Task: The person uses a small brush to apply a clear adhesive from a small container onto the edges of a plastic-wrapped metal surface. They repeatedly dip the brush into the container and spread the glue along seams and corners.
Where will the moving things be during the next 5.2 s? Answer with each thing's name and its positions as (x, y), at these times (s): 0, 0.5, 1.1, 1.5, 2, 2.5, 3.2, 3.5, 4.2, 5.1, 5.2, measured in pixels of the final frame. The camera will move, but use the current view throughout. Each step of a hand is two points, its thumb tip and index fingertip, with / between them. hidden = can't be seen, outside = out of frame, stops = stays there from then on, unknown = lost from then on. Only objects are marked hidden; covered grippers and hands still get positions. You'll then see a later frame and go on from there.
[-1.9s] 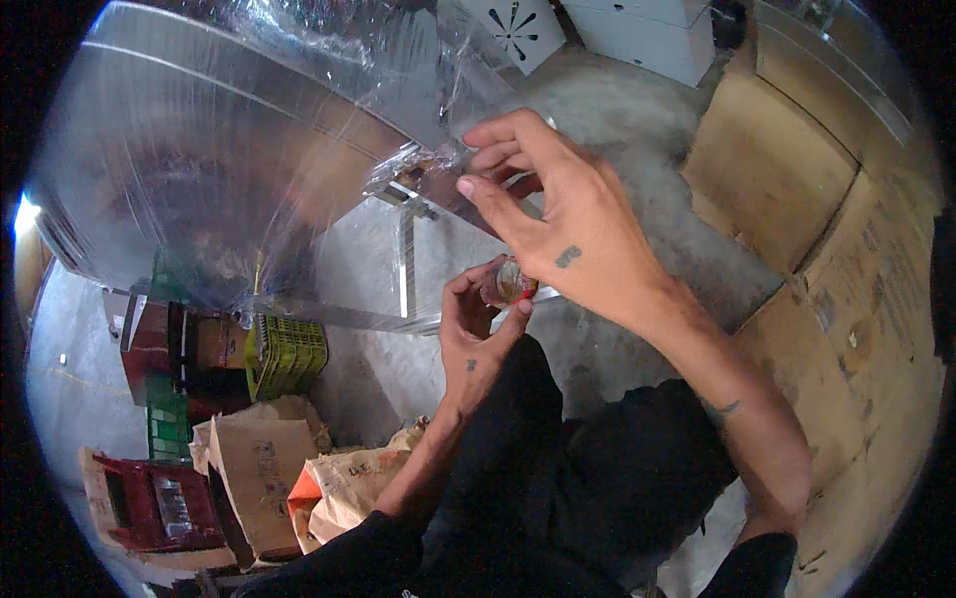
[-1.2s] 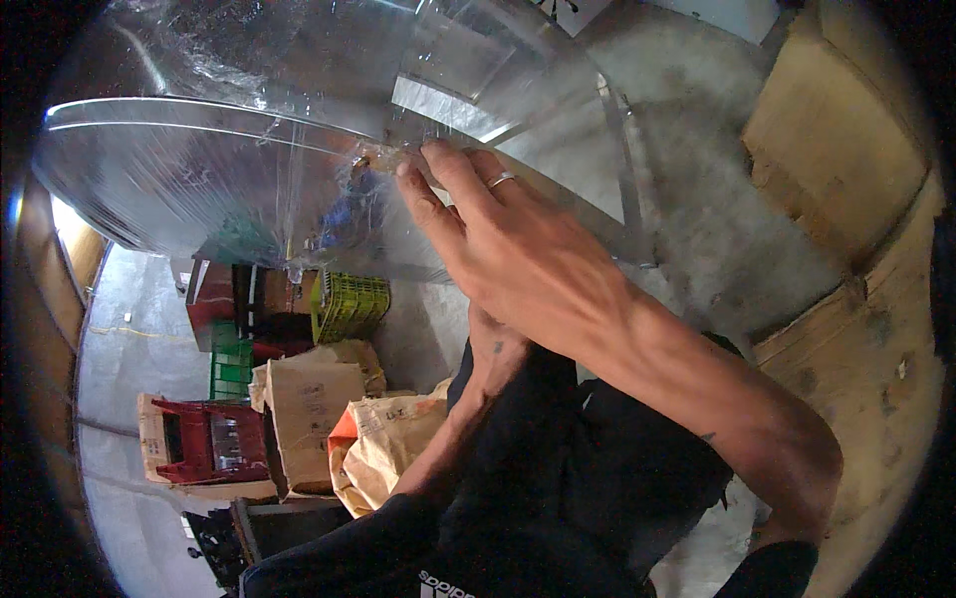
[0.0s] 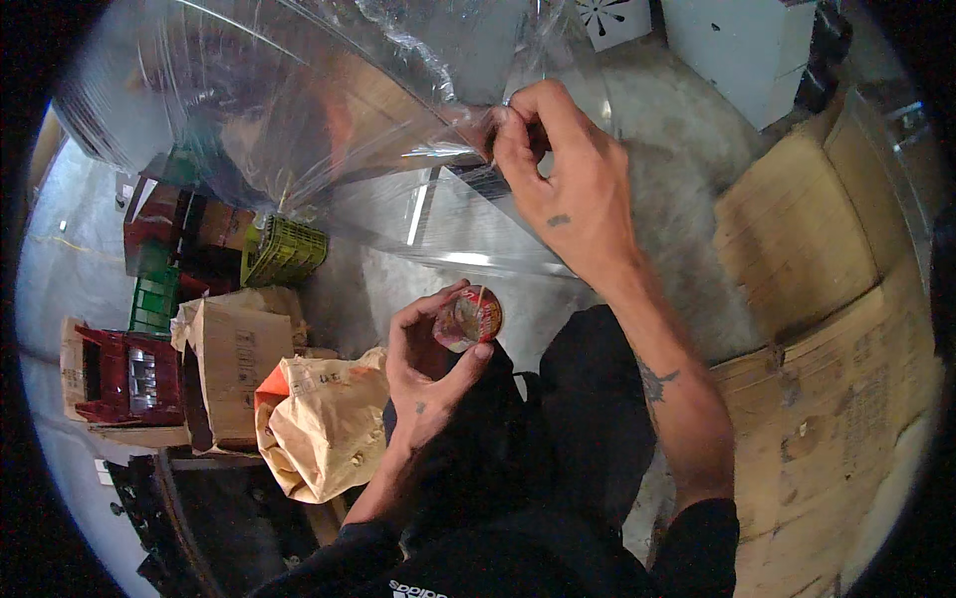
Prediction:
small clear plastic cup with red label: (469, 318) (453, 338) (611, 392) hidden (755, 248) (673, 432) (719, 489) (710, 496) (714, 468) (705, 470) (703, 471)
thin wooden applicator stick: (481, 300) (505, 354) (594, 546) hidden (800, 221) (716, 386) (767, 438) (756, 443) (745, 415) (735, 418) (733, 419)
left hand: (490, 348)/(444, 295) (476, 387)/(417, 303) (572, 486)/(575, 243) unknown
right hand: (502, 120)/(520, 119) (516, 154)/(515, 143) (495, 202)/(474, 188) (479, 227)/(459, 206) (532, 217)/(510, 209) (533, 165)/(513, 138) (515, 168)/(531, 111) (509, 159)/(522, 121) (501, 143)/(501, 128) (508, 129)/(499, 139) (514, 127)/(505, 138)

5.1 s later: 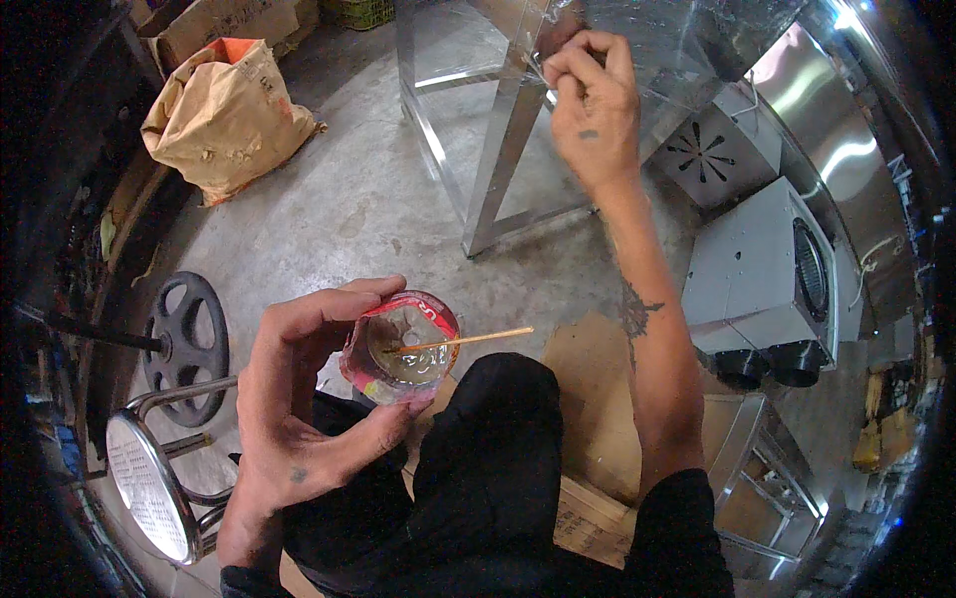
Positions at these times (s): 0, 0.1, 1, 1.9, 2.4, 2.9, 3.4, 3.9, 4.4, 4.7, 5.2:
small clear plastic cup with red label: (402, 348) (400, 347) (388, 343) (405, 331) (414, 329) (397, 318) (381, 307) (388, 192) (436, 181) (439, 184) (447, 180)
thin wooden applicator stick: (462, 339) (460, 338) (452, 338) (454, 321) (463, 318) (443, 305) (423, 291) (430, 176) (466, 185) (475, 184) (478, 187)
left hand: (415, 404)/(361, 300) (413, 403)/(358, 299) (399, 412)/(341, 296) (419, 393)/(365, 282) (426, 387)/(374, 278) unknown
right hand: (561, 74)/(551, 69) (565, 78)/(553, 73) (565, 51)/(584, 59) (553, 70)/(564, 77) (564, 64)/(562, 68) (551, 87)/(596, 69) (609, 49)/(616, 53) (538, 136)/(539, 106) (496, 180)/(491, 166) (491, 190)/(494, 174) (508, 181)/(509, 171)

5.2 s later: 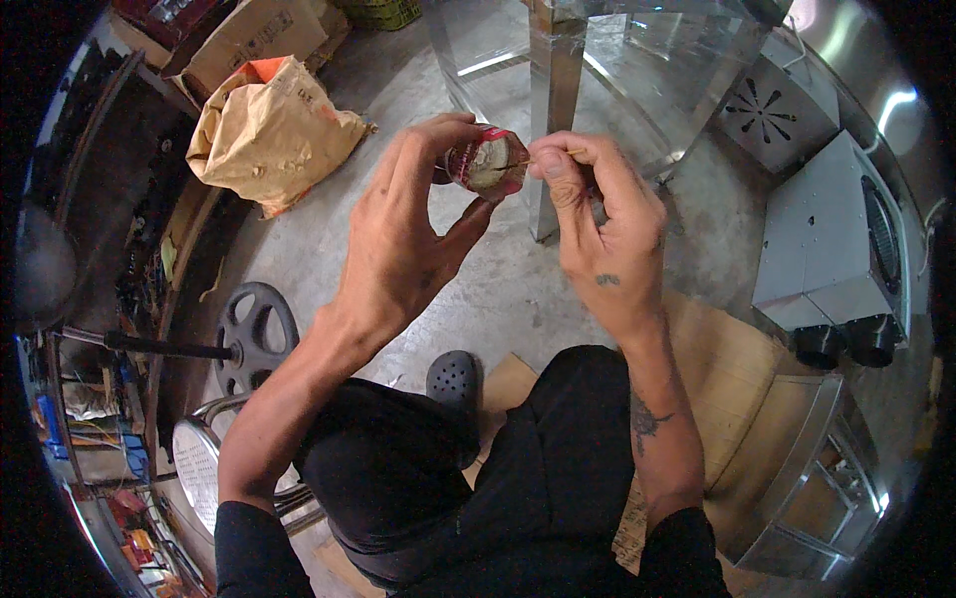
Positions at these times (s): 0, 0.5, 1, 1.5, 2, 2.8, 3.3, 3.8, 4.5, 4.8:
small clear plastic cup with red label: (488, 161) (504, 108) (498, 125) (489, 125) (491, 120) (489, 119) (494, 115) (503, 114) (494, 118) (489, 110)
thin wooden applicator stick: (520, 164) (567, 105) (594, 36) (565, 26) (560, 24) (556, 68) (553, 103) (573, 106) (599, 50) (601, 44)
left hand: (484, 199)/(473, 122) (513, 149)/(479, 82) (517, 161)/(477, 106) (503, 160)/(472, 106) (515, 157)/(468, 103) (511, 152)/(464, 101) (501, 150)/(474, 84) (508, 150)/(486, 83) (512, 148)/(467, 97) (509, 145)/(464, 91)
right hand: (551, 153)/(551, 143) (619, 96)/(596, 97) (662, 41)/(632, 45) (658, 43)/(629, 43) (651, 41)/(621, 43) (665, 46)/(633, 47) (559, 96)/(573, 102) (585, 88)/(587, 100) (651, 55)/(626, 58) (648, 51)/(626, 54)

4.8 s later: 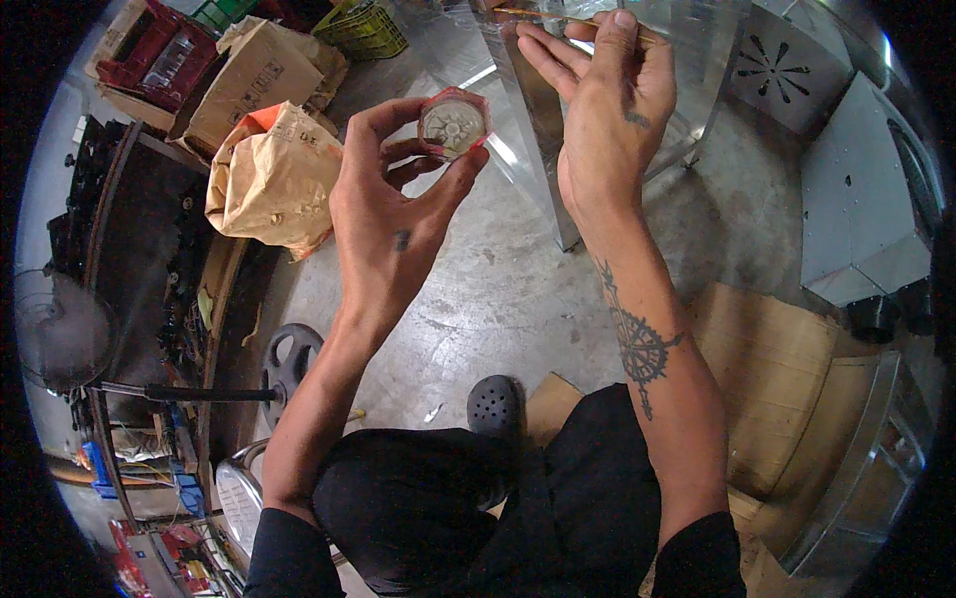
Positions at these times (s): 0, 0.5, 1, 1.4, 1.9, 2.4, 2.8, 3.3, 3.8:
thin wooden applicator stick: (562, 18) (567, 12) (568, 18) (518, 86) (572, 40) (568, 11) (563, 9) (569, 8) (571, 9)
right hand: (616, 12)/(596, 23) (624, 9)/(599, 25) (618, 14)/(601, 26) (517, 64)/(541, 79) (620, 17)/(609, 38) (624, 3)/(597, 28) stops

